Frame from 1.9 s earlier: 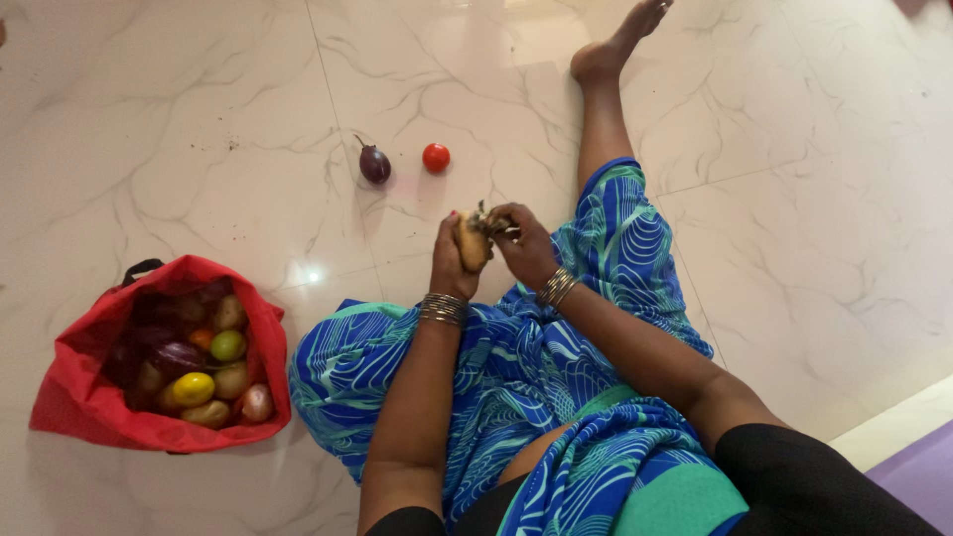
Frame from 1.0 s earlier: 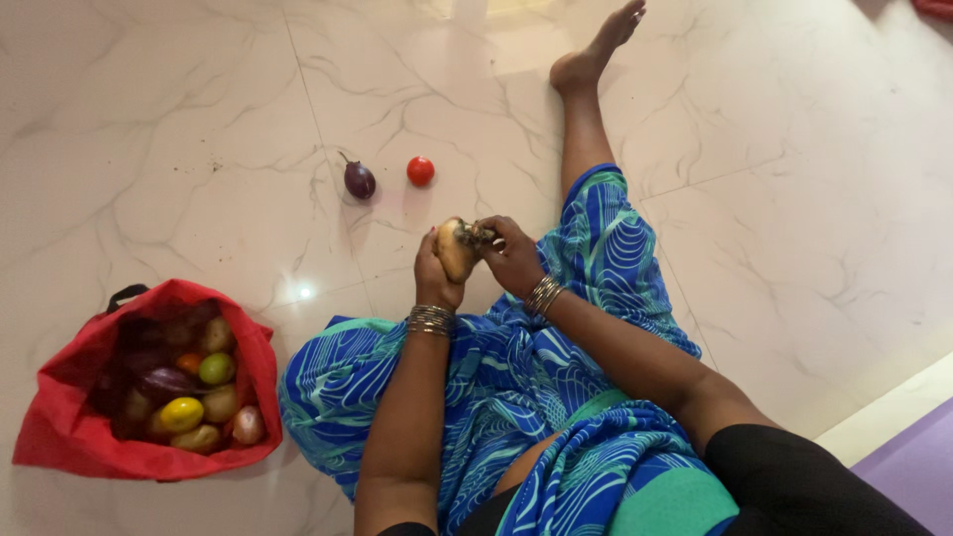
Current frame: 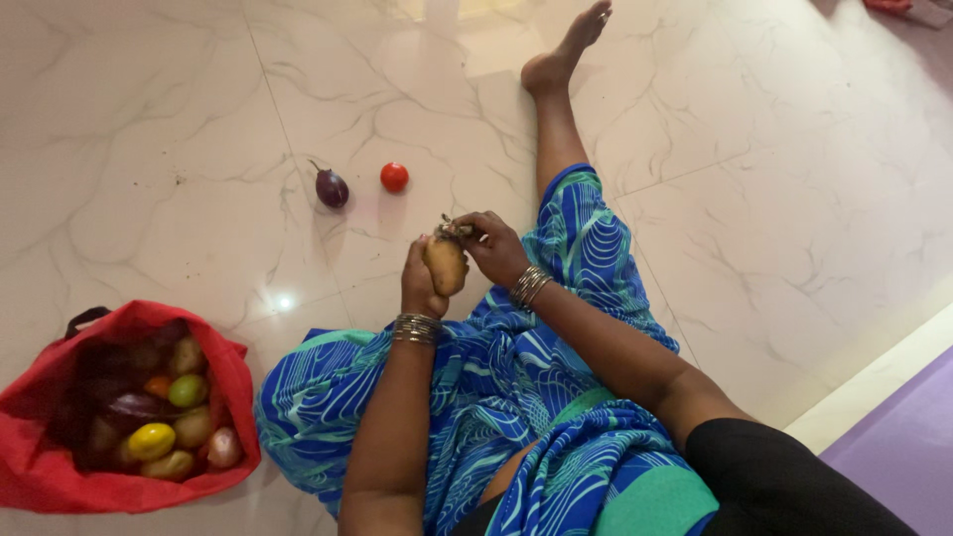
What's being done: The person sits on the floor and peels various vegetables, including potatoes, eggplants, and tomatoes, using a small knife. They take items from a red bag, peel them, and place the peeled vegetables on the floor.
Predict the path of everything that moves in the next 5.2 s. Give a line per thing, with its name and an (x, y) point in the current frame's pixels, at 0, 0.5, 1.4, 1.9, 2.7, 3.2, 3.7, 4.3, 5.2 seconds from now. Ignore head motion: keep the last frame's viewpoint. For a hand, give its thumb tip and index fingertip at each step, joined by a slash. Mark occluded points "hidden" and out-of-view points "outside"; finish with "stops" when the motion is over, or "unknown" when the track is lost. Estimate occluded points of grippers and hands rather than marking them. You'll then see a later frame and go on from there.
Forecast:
tan potato: (444, 264) (396, 247) (391, 249) (447, 259) (428, 260) (396, 251) (434, 272) (372, 265) (263, 265)
small mottled peeling tool: (454, 231) (423, 273) (420, 263) (459, 226) (447, 238) (416, 282) (443, 241) (426, 287) (434, 274)
left hand: (422, 239)/(441, 236) (365, 237)/(388, 227) (356, 239)/(386, 227) (436, 235)/(450, 227) (405, 241)/(420, 236) (363, 241)/(385, 235) (413, 254)/(430, 247) (349, 265)/(350, 251) (314, 246)/(259, 230)
right hand: (460, 239)/(456, 223) (436, 280)/(429, 268) (431, 274)/(425, 257) (464, 235)/(459, 218) (448, 248)/(449, 233) (430, 288)/(420, 273) (453, 250)/(450, 233) (436, 295)/(428, 283) (438, 284)/(435, 274)

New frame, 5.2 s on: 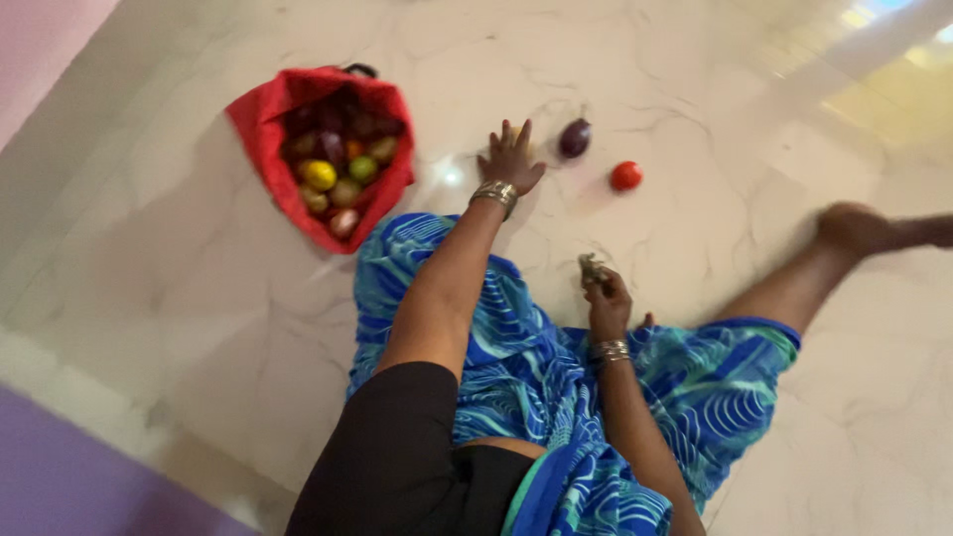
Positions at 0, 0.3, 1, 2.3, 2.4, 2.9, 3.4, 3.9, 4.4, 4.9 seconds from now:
tan potato: (512, 141) (493, 151) stops
streaked purple eggplant: (332, 146) (332, 146) hidden (574, 267) (579, 270) (558, 263) (562, 271) (561, 267) (573, 272) (569, 266)
small mottled peeling tool: (594, 270) (600, 269) (597, 273) (593, 260) (598, 261) (567, 268) (582, 269) (564, 281) (594, 276) (569, 283)
left hand: (542, 166)/(522, 121) (442, 112)/(432, 108) (345, 157)/(325, 132) (573, 245)/(586, 249) (581, 246)/(592, 252) (561, 222)/(574, 242) (560, 242)/(572, 265) (556, 238)/(572, 257) (576, 264)/(587, 256) (568, 255)/(580, 255)
right hand: (590, 278)/(595, 270) (595, 278)/(602, 269) (591, 278)/(598, 268) (592, 263)/(593, 253) (595, 263)/(596, 253) (567, 280)/(571, 266) (579, 279)/(587, 265) (568, 290)/(574, 273) (589, 288)/(609, 260) (583, 290)/(576, 280)

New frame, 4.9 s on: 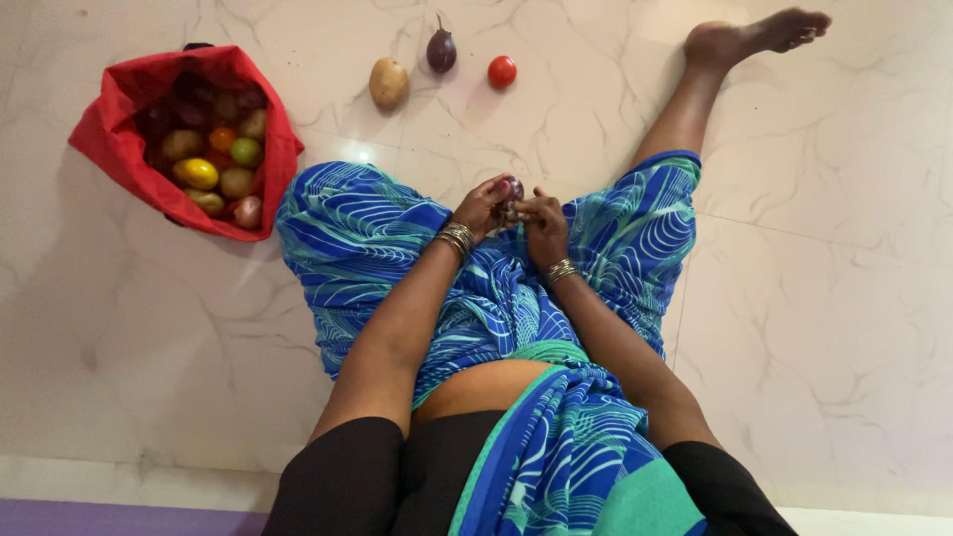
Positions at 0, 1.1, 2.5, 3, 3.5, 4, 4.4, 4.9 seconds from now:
streaked purple eggplant: (508, 194) (505, 192) (505, 189) (512, 195) (491, 180) (510, 196) (484, 179) (502, 202)
small mottled peeling tool: (514, 211) (522, 195) (523, 187) (530, 186) (501, 205) (531, 188) (496, 202) (519, 190)
left hand: (504, 183)/(514, 179) (511, 203)/(511, 175) (504, 196)/(503, 166) (504, 205)/(510, 171) (489, 186)/(486, 160) (503, 204)/(507, 175) (481, 180)/(482, 163) (491, 199)/(500, 181)
right hand: (529, 213)/(520, 206) (525, 205)/(528, 189) (527, 200)/(530, 190) (535, 197)/(540, 186) (508, 212)/(505, 203) (532, 197)/(536, 184) (506, 215)/(504, 203) (531, 200)/(526, 188)

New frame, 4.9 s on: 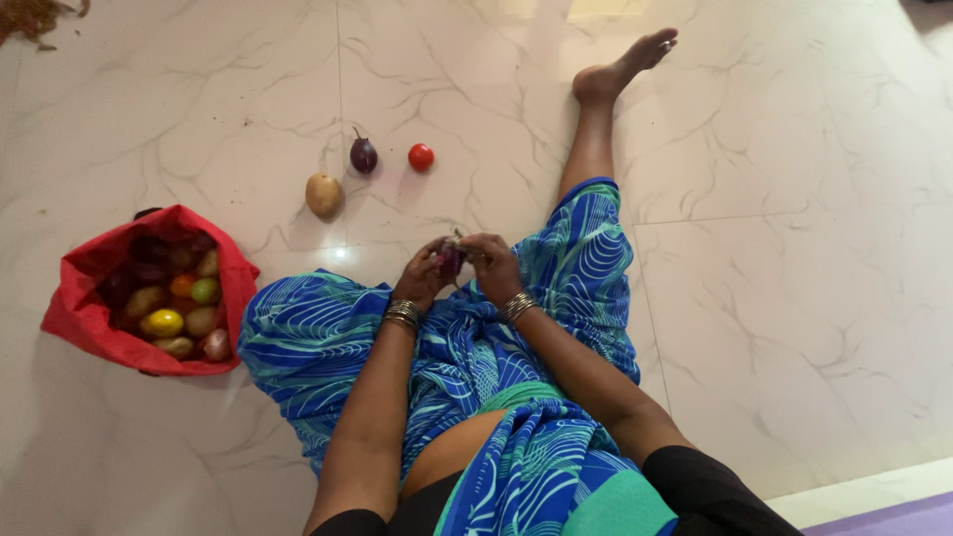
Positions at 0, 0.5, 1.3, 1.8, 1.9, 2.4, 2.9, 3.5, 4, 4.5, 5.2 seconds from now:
streaked purple eggplant: (450, 259) (440, 253) (447, 263) (425, 245) (429, 247) (442, 253) (431, 254) (439, 253) (447, 257) (435, 252) (453, 264)
small mottled peeling tool: (459, 246) (454, 244) (456, 250) (435, 272) (439, 266) (456, 251) (447, 262) (450, 264) (462, 255) (447, 265) (468, 253)
left hand: (438, 259)/(444, 241) (434, 257)/(435, 237) (439, 263)/(448, 246) (419, 248)/(417, 233) (423, 250)/(421, 234) (432, 254)/(439, 238) (418, 256)/(427, 240) (433, 252)/(438, 241) (440, 259)/(446, 248) (429, 254)/(434, 245) (446, 261)/(451, 245)
right hand: (472, 252)/(464, 242) (471, 250)/(461, 242) (469, 254)/(463, 245) (451, 278)/(441, 272) (455, 269)/(447, 261) (466, 256)/(460, 248) (456, 267)/(453, 257) (463, 270)/(460, 261) (472, 259)/(470, 245) (455, 271)/(449, 261) (476, 261)/(472, 248)

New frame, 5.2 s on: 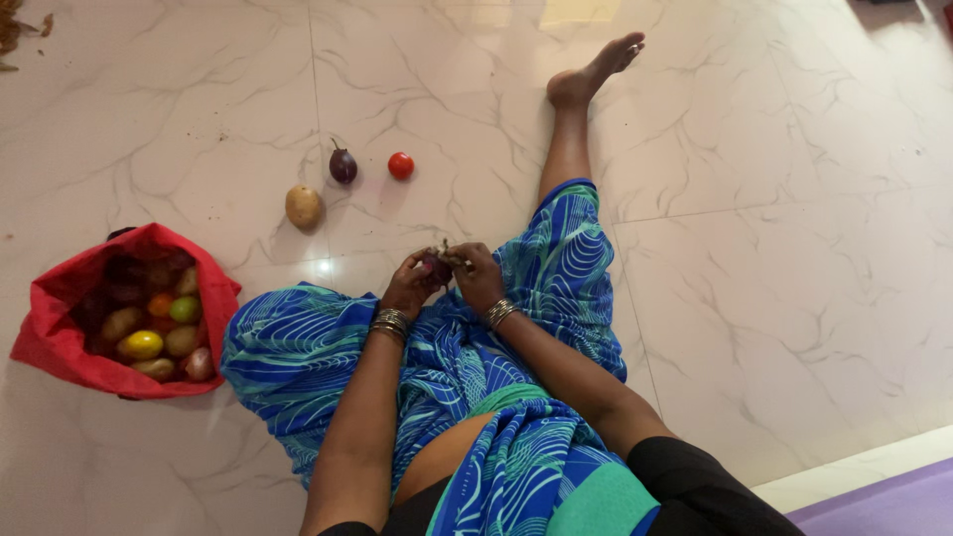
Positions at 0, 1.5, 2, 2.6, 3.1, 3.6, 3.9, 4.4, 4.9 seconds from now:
streaked purple eggplant: (435, 268) (426, 259) (417, 254) (439, 262) (426, 254) (421, 252) (424, 255) (420, 252) (441, 268)
small mottled peeling tool: (448, 256) (441, 254) (427, 274) (452, 246) (444, 260) (435, 269) (443, 261) (433, 270) (454, 251)
left hand: (427, 266)/(432, 249) (419, 260)/(422, 242) (413, 255)/(413, 238) (431, 263)/(430, 239) (420, 253)/(423, 239) (414, 252)/(416, 238) (419, 253)/(423, 239) (411, 251)/(414, 240) (434, 265)/(442, 252)
right hand: (456, 264)/(452, 252) (448, 258)/(445, 249) (439, 278)/(431, 272) (457, 252)/(458, 242) (451, 265)/(446, 254) (446, 272)/(438, 264) (452, 265)/(447, 254) (440, 273)/(433, 264) (461, 255)/(462, 244)

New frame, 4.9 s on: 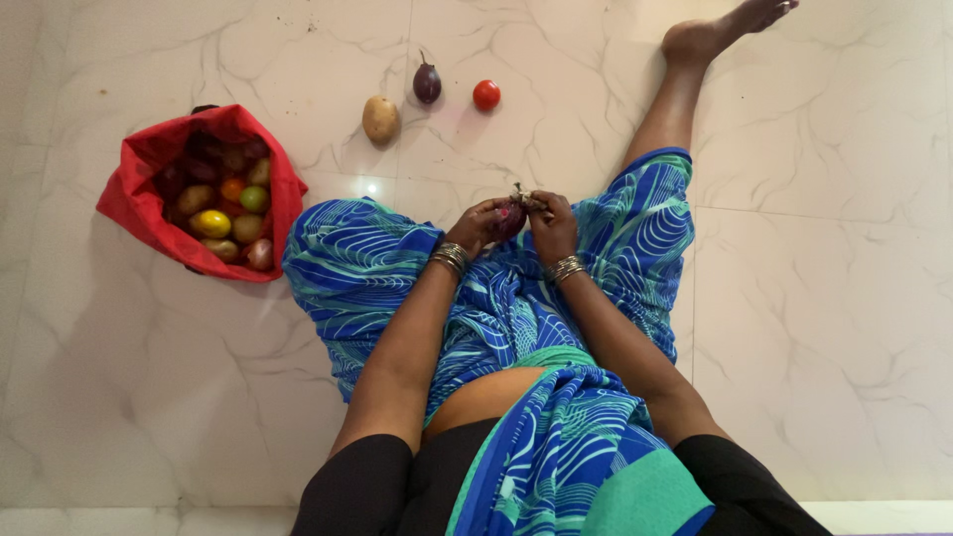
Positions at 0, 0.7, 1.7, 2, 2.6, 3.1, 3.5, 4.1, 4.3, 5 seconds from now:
streaked purple eggplant: (508, 217) (498, 211) (506, 217) (488, 195) (498, 207) (500, 204) (493, 199) (507, 211) (504, 203) (477, 180)
small mottled peeling tool: (526, 201) (524, 204) (528, 203) (498, 217) (520, 204) (525, 207) (514, 211) (532, 200) (525, 206) (543, 203)
left hand: (502, 212)/(512, 201) (490, 199)/(502, 190) (501, 209)/(511, 198) (475, 190)/(479, 177) (493, 197)/(500, 188) (492, 195)/(504, 188) (479, 188)/(490, 183) (502, 202)/(511, 196) (494, 197)/(500, 189) (472, 173)/(471, 162)
right hand: (532, 207)/(535, 195) (526, 211)/(531, 196) (530, 212)/(536, 197) (506, 229)/(504, 215) (521, 213)/(524, 199) (524, 208)/(528, 195) (515, 214)/(513, 205) (532, 207)/(538, 194) (525, 212)/(527, 199) (540, 211)/(548, 200)

